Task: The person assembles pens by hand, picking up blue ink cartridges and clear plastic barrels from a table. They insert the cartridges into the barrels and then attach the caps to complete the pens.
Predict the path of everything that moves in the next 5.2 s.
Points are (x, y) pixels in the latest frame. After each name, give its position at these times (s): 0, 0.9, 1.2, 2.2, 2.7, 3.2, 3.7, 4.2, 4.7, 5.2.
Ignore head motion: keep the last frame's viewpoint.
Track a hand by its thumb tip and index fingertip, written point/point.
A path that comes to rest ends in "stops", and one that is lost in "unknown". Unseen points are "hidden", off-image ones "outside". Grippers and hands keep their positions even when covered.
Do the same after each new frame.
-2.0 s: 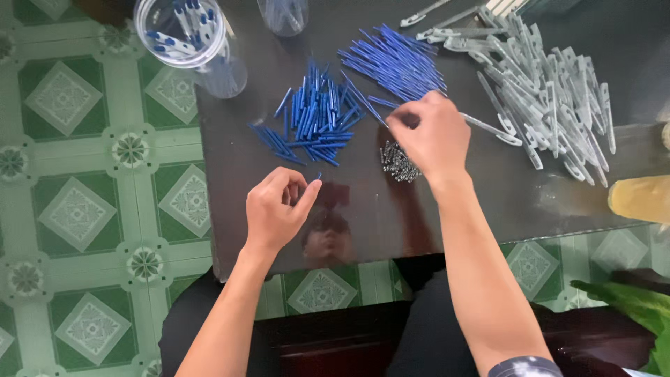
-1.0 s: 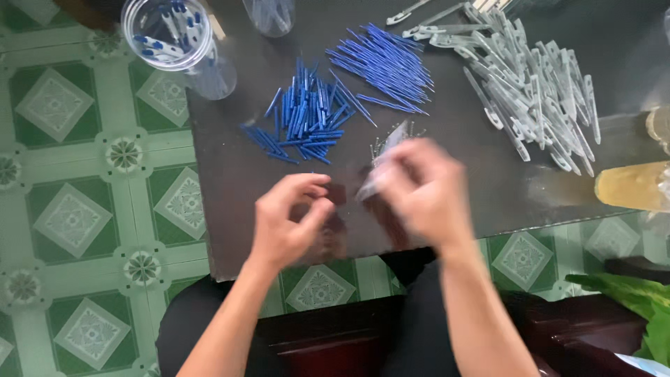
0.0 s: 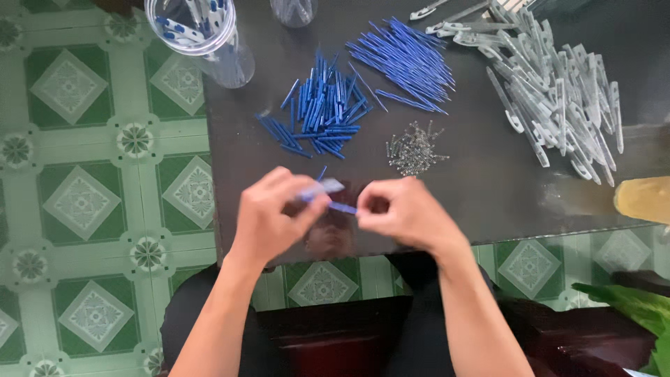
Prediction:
clear plastic pen barrel: (317, 191) (289, 170) (299, 176) (298, 170) (269, 153) (279, 157) (257, 157) (207, 148) (204, 148) (218, 148)
thin blue ink cartridge: (340, 207) (309, 171) (320, 183) (320, 179) (315, 215) (321, 205) (314, 187) (270, 160) (267, 159) (277, 165)
short blue pen cap tube: (320, 176) (320, 176) (320, 176) (320, 176) (320, 176) (320, 176) (320, 176) (316, 178) (322, 182) (335, 177)
small metal spring: hidden (379, 147) (357, 156) (330, 173) (304, 196) hidden hidden hidden hidden hidden
left hand: (324, 194)/(319, 189) (299, 178)/(304, 182) (312, 189)/(315, 193) (314, 184)/(316, 186) (280, 161)/(288, 148) (298, 174)/(301, 164) (298, 176)/(284, 166) (245, 151)/(231, 147) (243, 149)/(226, 147) (257, 154)/(240, 150)
right hand: (359, 220)/(361, 217) (381, 150)/(385, 154) (360, 159)/(360, 142) (323, 181)/(323, 182) (312, 208)/(307, 204) (314, 200)/(315, 189) (332, 192)/(321, 175) (313, 197)/(311, 188) (330, 189)/(321, 179) (335, 182)/(337, 160)

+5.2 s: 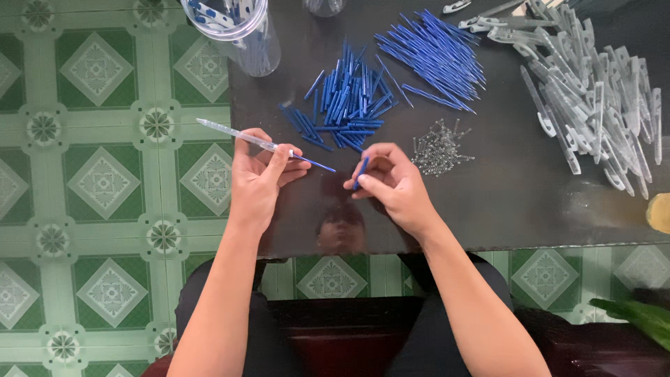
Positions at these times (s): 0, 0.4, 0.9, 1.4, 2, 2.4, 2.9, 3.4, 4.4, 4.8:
clear plastic pen barrel: (246, 137) (248, 138) (246, 138) (245, 138) (278, 145) (296, 145) (315, 135) (147, 31) hidden hidden
thin blue ink cartridge: (301, 158) (303, 158) (303, 158) (303, 156) (292, 152) (296, 145) (315, 135) (152, 28) hidden hidden
short blue pen cap tube: (360, 174) (359, 165) (357, 167) (354, 167) (332, 173) (327, 178) (330, 183) (106, 51) hidden hidden
clear plastic pen barrel: (538, 102) (538, 102) (538, 102) (538, 102) (538, 102) (538, 102) (538, 102) (538, 102) (538, 100) (468, 124)
left hand: (283, 146)/(266, 141) (282, 146)/(267, 140) (280, 144)/(266, 140) (279, 145)/(266, 140) (315, 159)/(301, 151) (324, 165)/(317, 160) (333, 172)/(329, 162) (136, 29)/(129, 7) (328, 172)/(326, 172) (341, 183)/(341, 173)
right hand: (359, 179)/(362, 157) (369, 165)/(376, 160) (363, 168)/(369, 162) (359, 172)/(366, 166) (344, 183)/(347, 178) (336, 192)/(334, 180) (335, 193)/(338, 187) (337, 188)/(337, 189) (543, 135)/(549, 124) (470, 130)/(470, 135)

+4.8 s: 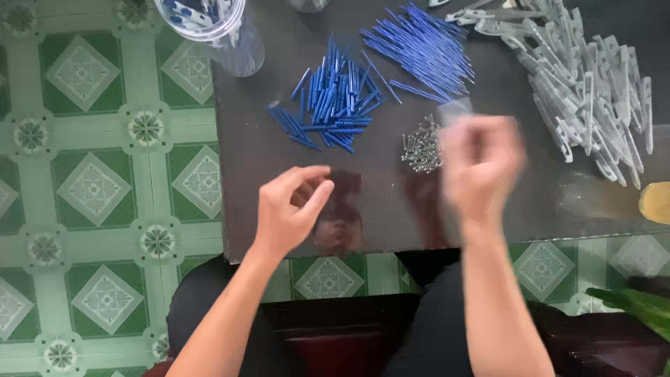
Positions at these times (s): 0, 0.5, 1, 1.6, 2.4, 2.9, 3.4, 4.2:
clear plastic pen barrel: (453, 117) (291, 156) (290, 157) (294, 151) (297, 161) (295, 163) (290, 158) (291, 156)
thin blue ink cartridge: (382, 78) (382, 78) (382, 75) (325, 194) (334, 176) (333, 177) (330, 171) (331, 168)
small metal spring: hidden hidden hidden hidden hidden (398, 138) (359, 164) (357, 162)
left hand: (329, 182)/(328, 171) (307, 164)/(315, 166) (296, 161)/(314, 174) (311, 170)/(316, 174) (315, 178)/(318, 179) (316, 177)/(318, 177) (312, 174)/(314, 174) (313, 171)/(315, 173)
right hand: (458, 124)/(457, 128) (445, 115)/(436, 119) (395, 99)/(403, 102) (360, 193)/(349, 188) (405, 139)/(412, 136) (403, 141)/(404, 145) (374, 160)/(375, 152) (367, 162)/(367, 154)

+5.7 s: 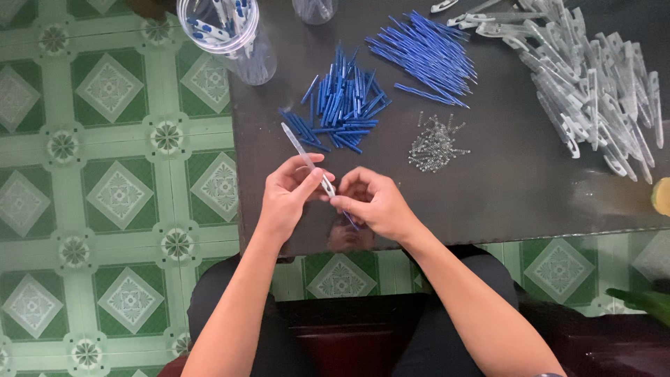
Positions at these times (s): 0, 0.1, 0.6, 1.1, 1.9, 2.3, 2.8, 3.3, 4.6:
clear plastic pen barrel: (308, 159) (304, 158) (272, 153) (253, 151) (249, 149) (247, 149) (248, 149) (262, 152) (168, 62)
thin blue ink cartridge: (341, 207) (337, 205) (311, 176) (294, 167) (292, 166) (291, 165) (291, 166) (286, 163) (173, 58)
short blue pen cap tube: hidden hidden hidden (343, 157) (332, 177) (333, 175) (331, 177) (325, 178) (130, 87)
left hand: (320, 171)/(323, 156) (315, 167)/(317, 155) (280, 153)/(279, 150) (257, 149)/(258, 147) (250, 148)/(253, 146) (248, 148)/(252, 145) (249, 148)/(253, 146) (268, 152)/(267, 148) (175, 60)/(151, 36)
right hand: (333, 201)/(337, 192) (336, 202)/(342, 192) (359, 167)/(356, 162) (359, 165)/(358, 160) (348, 186)/(348, 179) (351, 185)/(351, 179) (350, 186)/(349, 180) (344, 190)/(342, 184) (344, 186)/(349, 194)

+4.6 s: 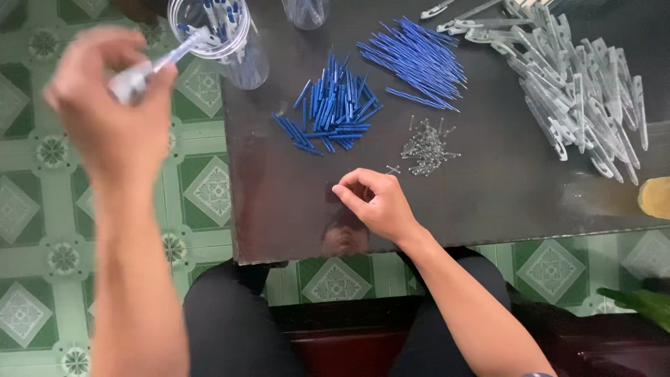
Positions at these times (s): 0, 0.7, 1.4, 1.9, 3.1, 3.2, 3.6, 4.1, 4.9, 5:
clear plastic pen barrel: hidden hidden (417, 132) (310, 185) (282, 178) (282, 179) (276, 179) (288, 189) (288, 183) (288, 182)
thin blue ink cartridge: (416, 99) (416, 99) (416, 99) (416, 100) (347, 190) (347, 190) (347, 186) (314, 195) (302, 181) (303, 181)
left hand: (165, 64)/(139, 40) (314, 185)/(312, 176) (337, 201)/(337, 186) (317, 189)/(321, 176) (282, 171)/(284, 174) (282, 171)/(284, 173) (276, 169)/(279, 173) (310, 186)/(315, 186) (304, 183)/(312, 183) (304, 182)/(312, 183)
right hand: (336, 190)/(341, 197) (518, 113)/(516, 106) (424, 141)/(418, 140) (435, 110)/(435, 107) (347, 192)/(351, 188) (348, 190)/(351, 188) (352, 186)/(356, 183) (317, 211)/(323, 207) (392, 174)/(396, 173) (392, 172)/(396, 173)

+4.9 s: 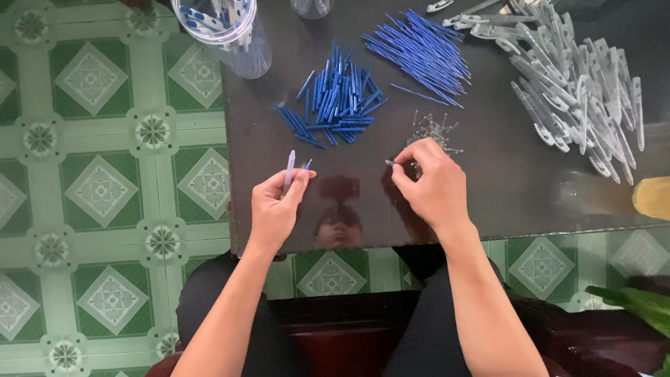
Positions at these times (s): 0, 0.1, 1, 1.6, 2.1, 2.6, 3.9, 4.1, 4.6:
clear plastic pen barrel: (289, 175) (289, 174) (311, 188) (307, 183) (321, 187) (281, 164) (276, 164) (282, 164) (306, 183)
thin blue ink cartridge: (304, 174) (305, 173) (329, 191) (329, 196) (340, 205) (338, 221) (319, 193) (323, 190) (346, 201)
small metal spring: (390, 163) (390, 163) (342, 183) (339, 189) (337, 179) (319, 201) hidden hidden hidden
left hand: (306, 176)/(314, 175) (306, 174)/(313, 175) (325, 197)/(331, 193) (332, 197)/(328, 194) (329, 194)/(333, 193) (284, 166)/(289, 154) (277, 166)/(280, 157) (296, 172)/(295, 162) (345, 204)/(329, 187)
right hand: (395, 168)/(399, 167) (394, 166)/(398, 167) (353, 175)/(350, 173) (339, 190)/(336, 187) (340, 185)/(333, 182) (329, 206)/(318, 204) (333, 193)/(330, 191) (333, 188)/(332, 187) (362, 171)/(350, 183)

